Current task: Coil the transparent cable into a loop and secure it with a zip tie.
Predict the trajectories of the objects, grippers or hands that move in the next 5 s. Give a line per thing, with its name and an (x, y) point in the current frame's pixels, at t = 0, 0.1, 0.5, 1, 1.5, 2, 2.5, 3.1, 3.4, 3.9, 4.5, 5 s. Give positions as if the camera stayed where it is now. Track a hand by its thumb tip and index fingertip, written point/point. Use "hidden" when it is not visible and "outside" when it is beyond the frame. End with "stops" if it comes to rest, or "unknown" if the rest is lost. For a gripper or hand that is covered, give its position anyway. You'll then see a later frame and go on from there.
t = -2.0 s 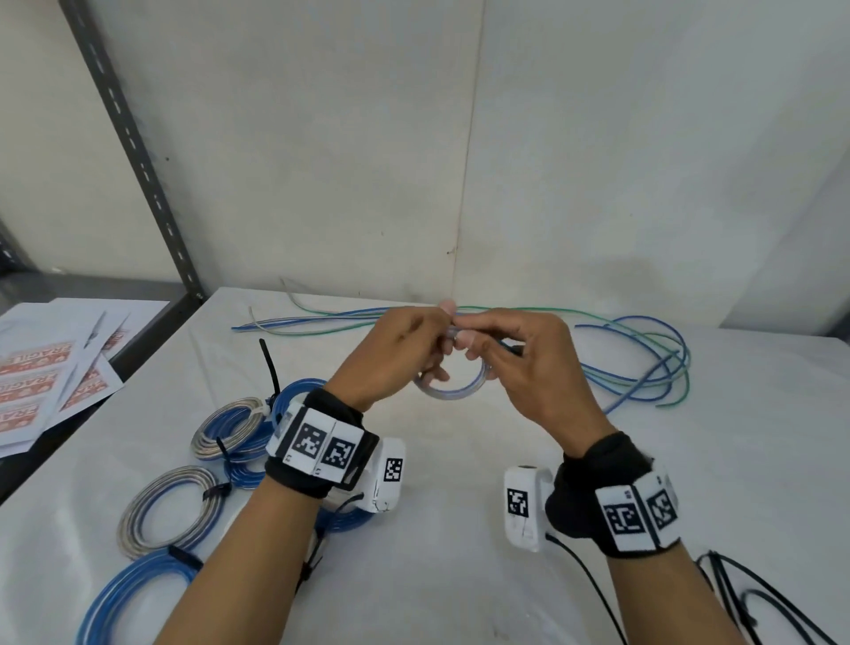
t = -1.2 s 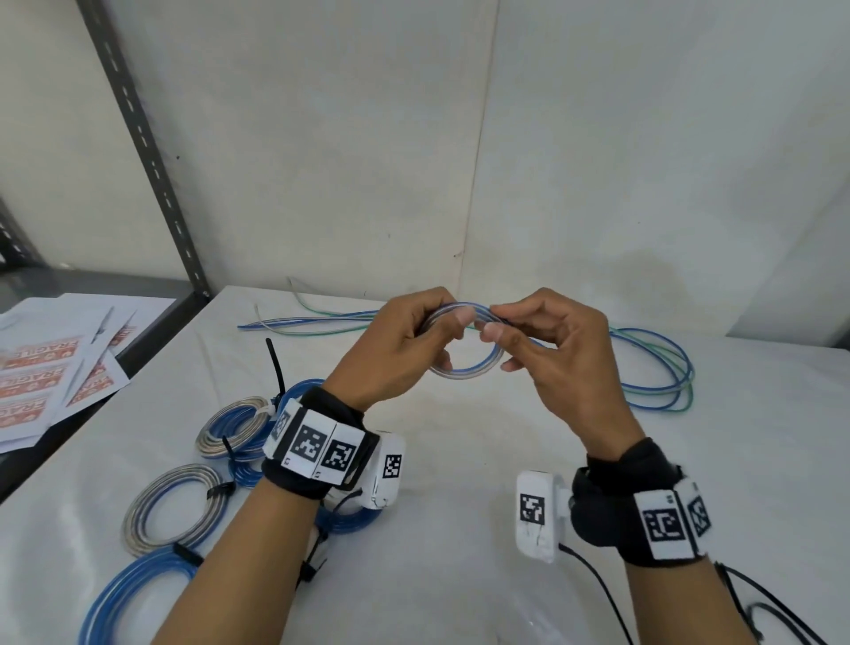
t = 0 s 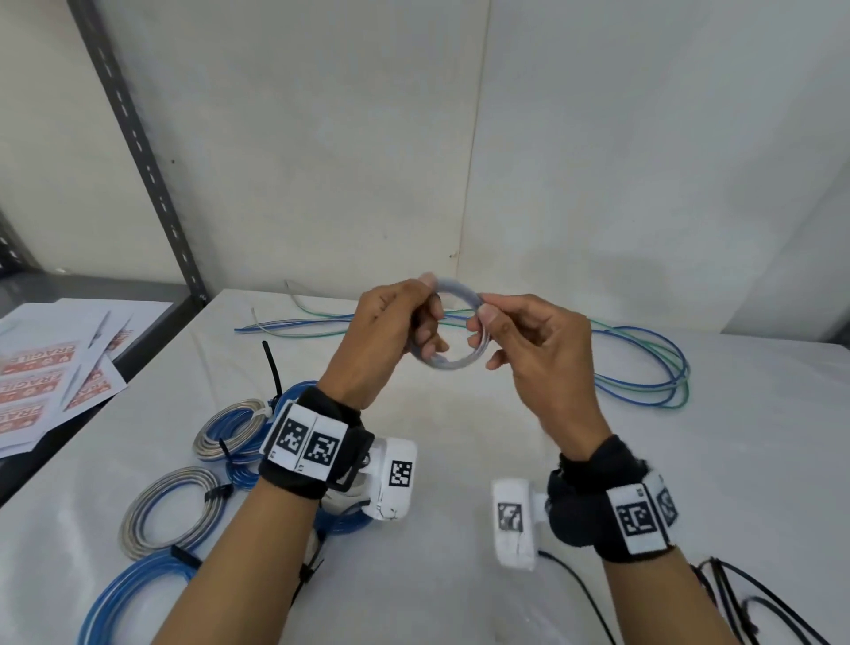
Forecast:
transparent bluish cable: (450, 324) (456, 354) (432, 311) (454, 351) (435, 308) (458, 384) (448, 312) (441, 301) (448, 347) (449, 321) (460, 309) (456, 344)
left hand: (433, 278)/(439, 326) (446, 294)/(443, 343) (391, 259)/(402, 307) (453, 293)/(439, 337) (389, 261)/(403, 308) (467, 325)/(443, 362) (415, 262)/(429, 302) (402, 254)/(402, 296) (438, 287)/(440, 328) (427, 268)/(418, 310) (416, 260)/(443, 304) (446, 299)/(438, 336)
right hand: (489, 310)/(479, 305) (483, 323)/(472, 320) (464, 317)/(468, 291) (486, 313)/(478, 300) (472, 311)/(472, 290) (478, 348)/(466, 338) (490, 303)/(484, 280) (486, 305)/(478, 278) (483, 327)/(472, 300) (499, 303)/(498, 302) (496, 307)/(499, 290) (480, 331)/(475, 293)

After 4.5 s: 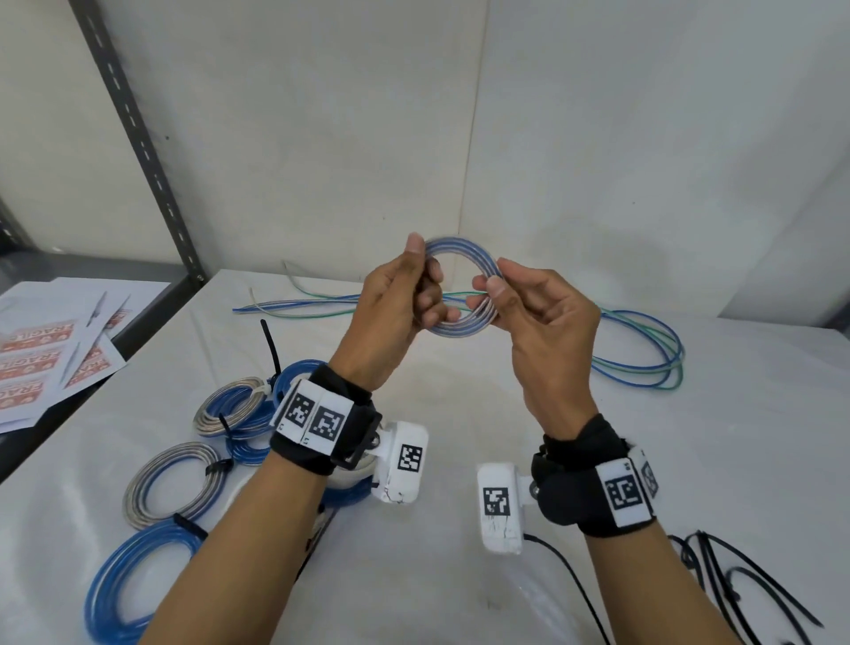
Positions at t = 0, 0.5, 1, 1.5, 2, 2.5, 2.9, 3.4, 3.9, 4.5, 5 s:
transparent bluish cable: (457, 286) (453, 321) (458, 317) (497, 377) (620, 437) (599, 474) (554, 433) (494, 350) (476, 341) (467, 339) (473, 355)
black zip tie: hidden hidden hidden hidden outside outside (658, 521) (552, 377) (534, 309) (535, 325) (500, 323)
left hand: (414, 237)/(440, 282) (443, 276)/(435, 313) (442, 271)/(440, 307) (510, 319)/(497, 355) (630, 366)/(601, 409) (625, 417)/(599, 448) (565, 372)/(545, 408) (489, 297)/(483, 341) (467, 281)/(471, 328) (459, 282)/(457, 300) (472, 291)/(489, 311)
right hand: (493, 284)/(497, 267) (476, 308)/(472, 270) (482, 305)/(487, 272) (518, 350)/(526, 334) (647, 413)/(657, 399) (685, 544)/(679, 537) (661, 439)/(659, 445) (538, 363)/(529, 352) (501, 347)/(489, 344) (492, 340)/(495, 341) (479, 345)/(486, 346)

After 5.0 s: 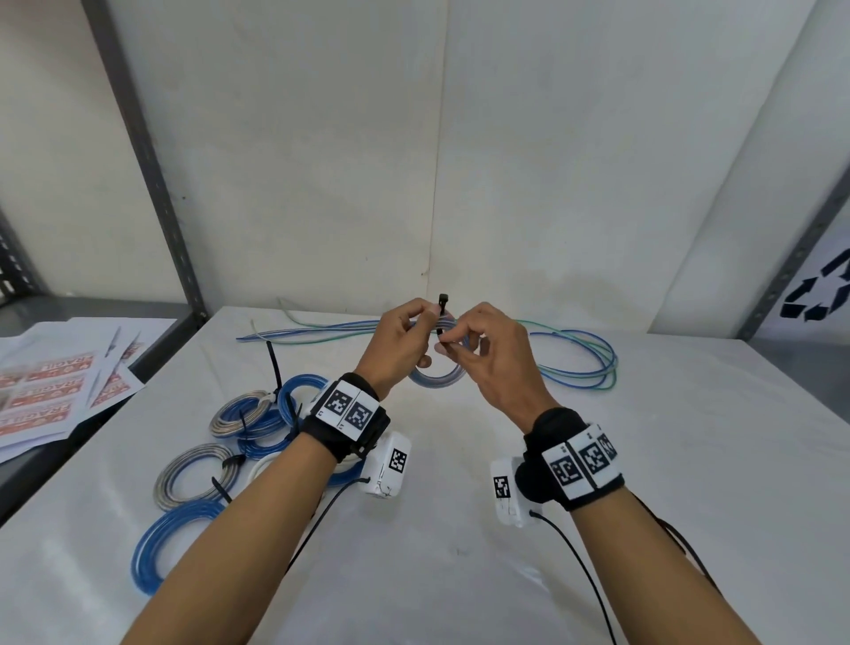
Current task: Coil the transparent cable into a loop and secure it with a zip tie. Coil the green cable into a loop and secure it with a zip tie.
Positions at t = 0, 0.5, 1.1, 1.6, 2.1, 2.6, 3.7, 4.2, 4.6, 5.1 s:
transparent bluish cable: (437, 354) (434, 343) (435, 345) (441, 355) (449, 395) (451, 397) (405, 393) (397, 475) (395, 466) (395, 466)
black zip tie: (442, 314) (443, 313) (442, 313) (452, 319) (459, 334) (459, 330) (420, 344) (396, 507) (405, 502) (405, 502)
green cable: (571, 382) (571, 382) (571, 382) (571, 382) (571, 382) (571, 382) (571, 382) (571, 382) (512, 352) (494, 291)
left hand: (435, 307)/(448, 321) (431, 290)/(444, 300) (431, 295)/(445, 303) (445, 309)/(454, 321) (444, 348)/(440, 370) (450, 337)/(441, 366) (425, 382)/(410, 394) (388, 466)/(403, 469) (421, 373)/(430, 385) (483, 310)/(473, 309)
right hand: (440, 345)/(445, 345) (453, 317)/(449, 339) (452, 316)/(453, 340) (461, 303)/(459, 325) (464, 294)/(465, 304) (464, 300)/(464, 313) (423, 304)/(424, 316) (441, 416)/(434, 424) (521, 366)/(525, 359) (500, 297)/(498, 298)

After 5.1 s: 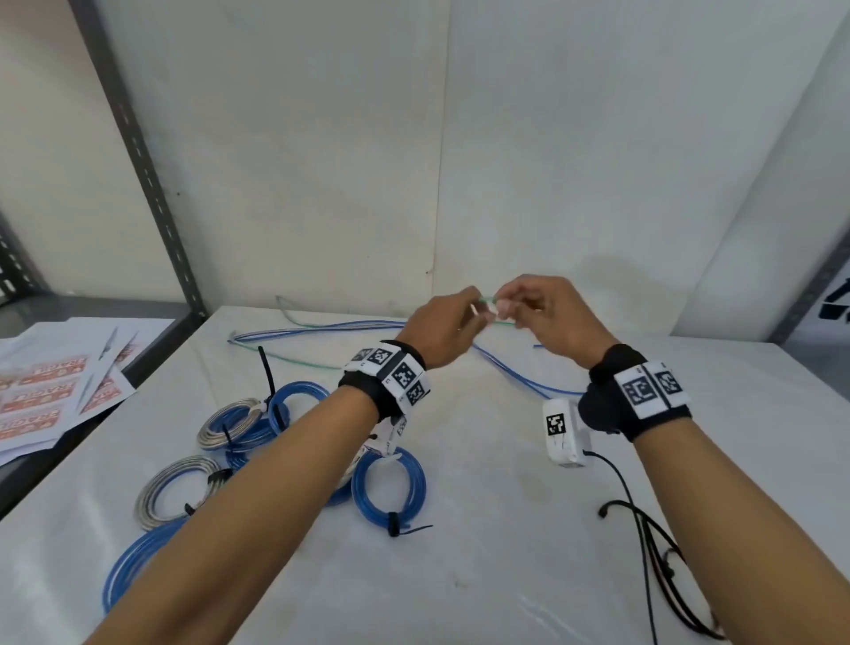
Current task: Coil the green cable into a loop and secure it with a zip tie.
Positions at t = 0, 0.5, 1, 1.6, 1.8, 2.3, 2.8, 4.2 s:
green cable: (493, 306) (474, 236) (473, 231) (456, 250) (455, 251) (408, 379) (391, 344) (364, 315)
left hand: (488, 315)/(477, 314) (374, 243)/(364, 277) (339, 191)/(352, 220) (372, 270)/(398, 271) (397, 278)/(421, 276) (425, 337)/(432, 343) (395, 310)/(410, 312) (374, 266)/(350, 301)
right hand: (507, 302)/(505, 303) (539, 308)/(552, 299) (422, 343)/(419, 344) (470, 298)/(494, 276) (469, 295)/(449, 283) (439, 320)/(431, 302) (445, 305)/(444, 307) (427, 318)/(428, 325)

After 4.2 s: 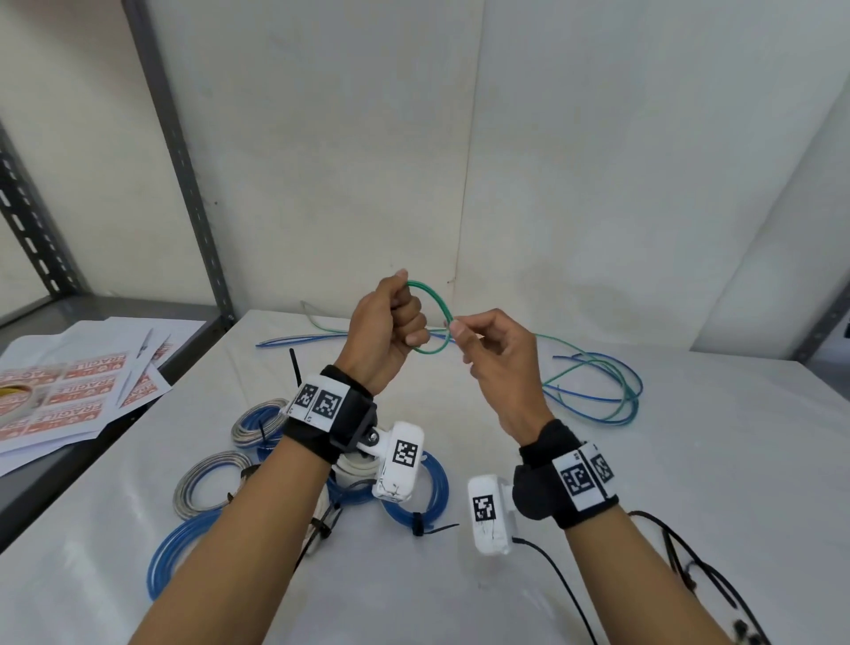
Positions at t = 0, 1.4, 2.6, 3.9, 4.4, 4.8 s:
green cable: (426, 317) (430, 326) (429, 333) (440, 371) (438, 344) (427, 326)
left hand: (407, 275)/(385, 307) (391, 287)/(400, 323) (400, 288)/(400, 325) (439, 324)/(427, 358) (420, 298)/(425, 335) (392, 285)/(397, 323)
right hand: (456, 325)/(457, 332) (435, 331)/(459, 313) (462, 331)/(464, 329) (460, 346)/(449, 337) (465, 329)/(457, 318) (460, 325)/(456, 311)

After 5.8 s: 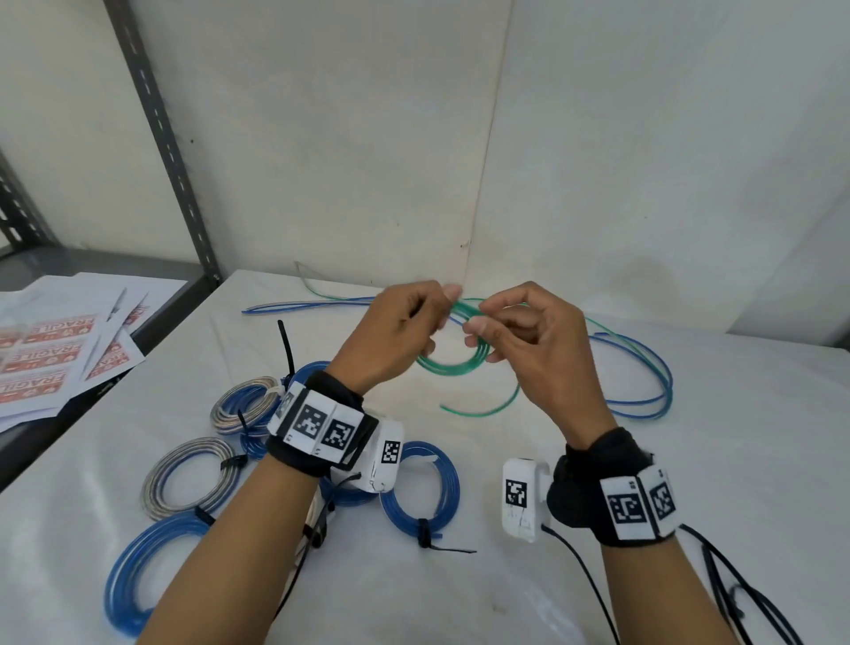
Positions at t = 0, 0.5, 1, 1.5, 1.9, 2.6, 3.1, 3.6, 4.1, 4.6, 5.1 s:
green cable: (453, 340) (456, 363) (453, 304) (445, 300) (453, 315) (455, 331) (447, 301) (467, 312) (569, 403) (604, 466) (555, 381)
black zip tie: hidden hidden hidden hidden hidden hidden hidden hidden hidden (687, 531) (636, 447)
left hand: (450, 283)/(430, 327) (460, 301)/(448, 347) (425, 262)/(437, 299) (412, 243)/(403, 290) (422, 246)/(444, 302) (454, 281)/(440, 322) (415, 251)/(422, 286) (432, 254)/(453, 307) (566, 345)/(565, 379) (613, 418)/(610, 449) (551, 339)/(553, 373)
right hand: (477, 319)/(486, 313) (478, 325)/(465, 314) (487, 303)/(488, 274) (496, 301)/(495, 283) (493, 302)/(490, 281) (493, 302)/(489, 292) (473, 306)/(478, 284) (491, 314)/(499, 296) (595, 384)/(603, 366) (682, 534)/(696, 511) (630, 407)/(630, 419)

